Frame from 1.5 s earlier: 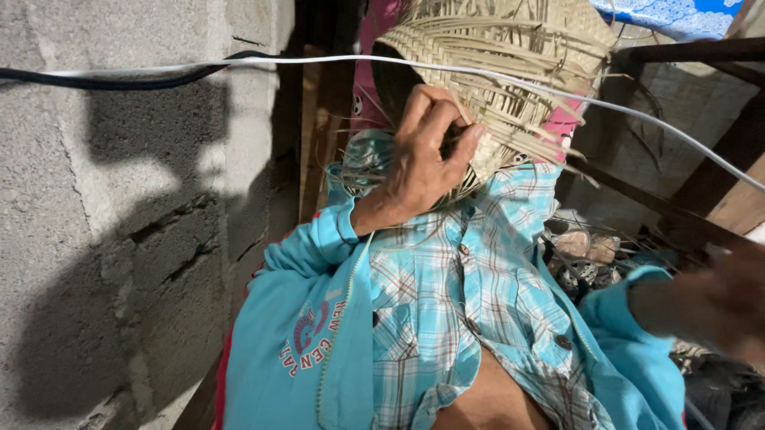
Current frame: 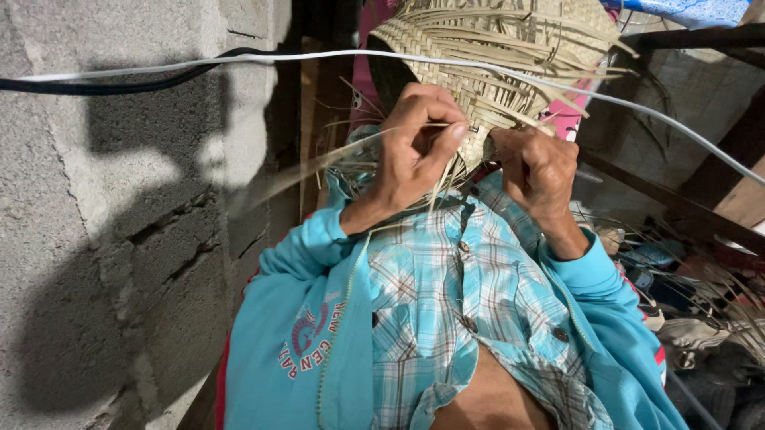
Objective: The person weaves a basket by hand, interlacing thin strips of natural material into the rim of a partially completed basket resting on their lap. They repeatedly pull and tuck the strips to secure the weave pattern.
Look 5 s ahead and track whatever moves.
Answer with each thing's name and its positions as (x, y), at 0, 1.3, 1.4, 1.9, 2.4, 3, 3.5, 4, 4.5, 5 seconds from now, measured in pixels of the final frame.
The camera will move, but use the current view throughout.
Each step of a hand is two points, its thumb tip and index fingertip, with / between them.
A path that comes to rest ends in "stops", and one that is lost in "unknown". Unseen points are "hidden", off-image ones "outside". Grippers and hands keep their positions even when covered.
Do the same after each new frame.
left hand: (461, 128)/(459, 123) (471, 141)/(474, 130) (460, 135)/(456, 128) (451, 185)/(446, 173) (456, 134)/(452, 129) (469, 133)/(464, 126) (466, 136)/(455, 124) (443, 122)/(456, 143) (447, 123)/(453, 133) (463, 142)/(459, 153)
right hand: (504, 136)/(503, 142) (492, 145)/(497, 139) (491, 145)/(499, 140) (491, 143)/(500, 141) (494, 140)/(503, 139) (497, 138)/(502, 142) (508, 156)/(494, 136) (552, 184)/(546, 162) (695, 190)/(714, 161) (516, 175)/(487, 149)

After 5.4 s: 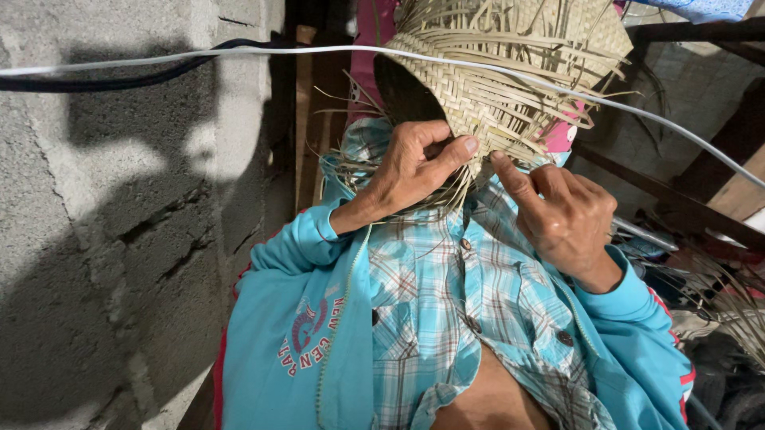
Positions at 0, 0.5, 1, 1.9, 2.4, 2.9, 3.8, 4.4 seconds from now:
left hand: (473, 143)/(449, 163) (472, 141)/(465, 155) (464, 135)/(463, 153) (470, 160)/(472, 151) (455, 161)/(455, 154) (482, 172)/(471, 156) (406, 155)/(405, 144) (475, 162)/(483, 158)
right hand: (527, 179)/(495, 151) (511, 172)/(491, 147) (505, 162)/(493, 152) (496, 151)/(499, 145) (485, 162)/(497, 148) (497, 148)/(508, 149) (501, 146)/(512, 147) (494, 157)/(497, 149)

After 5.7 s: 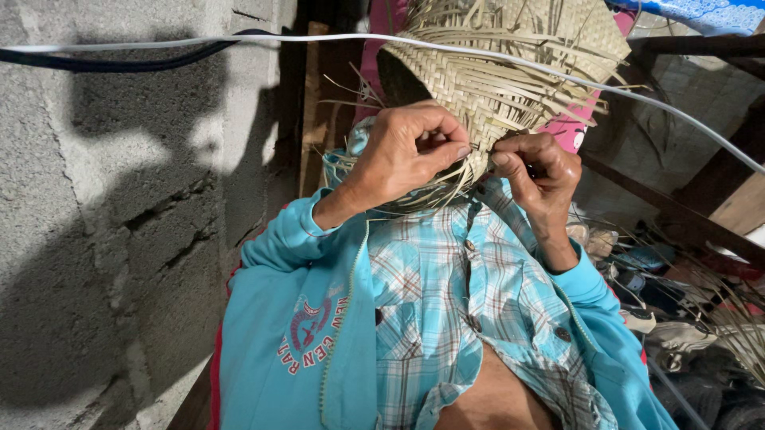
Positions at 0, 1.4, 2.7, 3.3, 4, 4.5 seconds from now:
left hand: (467, 145)/(464, 141) (471, 156)/(471, 139) (462, 134)/(453, 163) (463, 152)/(466, 136) (476, 136)/(484, 126) (470, 136)/(479, 133)
right hand: (498, 151)/(507, 149) (506, 185)/(485, 148) (572, 193)/(564, 170) (509, 177)/(516, 157) (517, 166)/(514, 152) (519, 168)/(507, 146)

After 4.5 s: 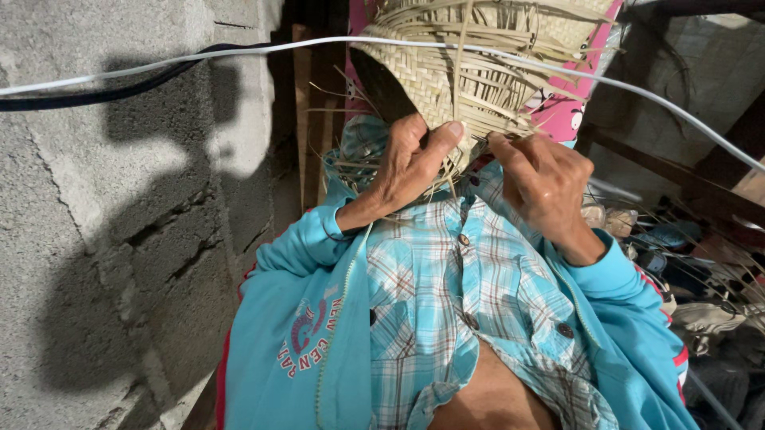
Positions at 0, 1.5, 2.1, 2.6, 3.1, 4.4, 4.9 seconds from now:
left hand: (456, 130)/(468, 126) (456, 135)/(453, 132) (454, 135)/(448, 126) (450, 135)/(442, 128) (461, 130)/(452, 128) (440, 121)/(458, 126) (451, 160)/(465, 140)
right hand: (512, 158)/(495, 137) (485, 145)/(494, 143) (488, 141)/(498, 142) (490, 142)/(501, 145) (489, 141)/(496, 143) (533, 165)/(519, 145) (630, 168)/(629, 140)

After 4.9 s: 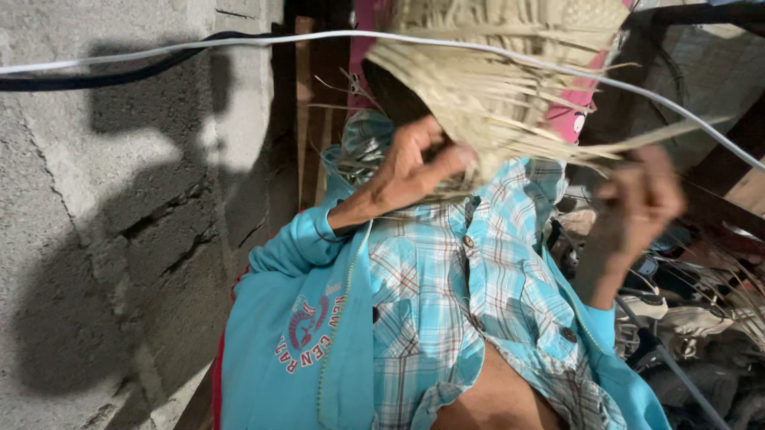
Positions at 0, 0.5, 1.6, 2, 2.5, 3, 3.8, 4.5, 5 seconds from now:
left hand: (464, 159)/(477, 139) (488, 154)/(495, 136) (463, 121)/(476, 113) (464, 123)/(482, 115) (464, 130)/(464, 124) (438, 178)/(433, 172) (462, 131)/(453, 128) (419, 165)/(425, 157) (459, 134)/(452, 129)
right hand: (634, 172)/(634, 144) (762, 264)/(729, 258) (521, 155)/(500, 132) (508, 152)/(492, 129) (504, 142)/(500, 132) (503, 147)/(513, 111) (500, 139)/(496, 132) (489, 136)/(490, 133) (490, 135)/(494, 129)

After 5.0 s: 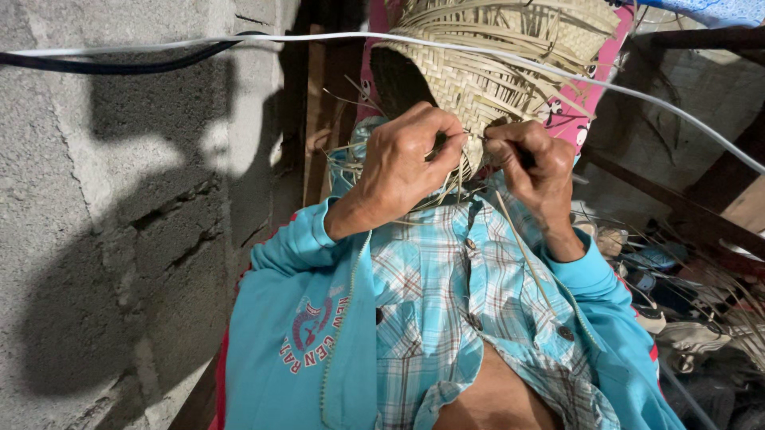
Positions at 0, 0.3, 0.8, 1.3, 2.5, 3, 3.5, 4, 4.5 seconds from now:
left hand: (461, 138)/(454, 133) (463, 138)/(457, 131) (463, 136)/(457, 131) (471, 134)/(463, 131) (464, 158)/(453, 133) (471, 144)/(461, 169) (460, 119)/(464, 145) (464, 137)/(424, 105) (469, 155)/(462, 150)
right hand: (492, 141)/(495, 135) (495, 140)/(500, 137) (496, 141)/(504, 139) (499, 140)/(505, 140) (553, 170)/(552, 149) (561, 175)/(558, 153) (602, 187)/(604, 155) (539, 158)/(544, 144) (485, 158)/(484, 144)

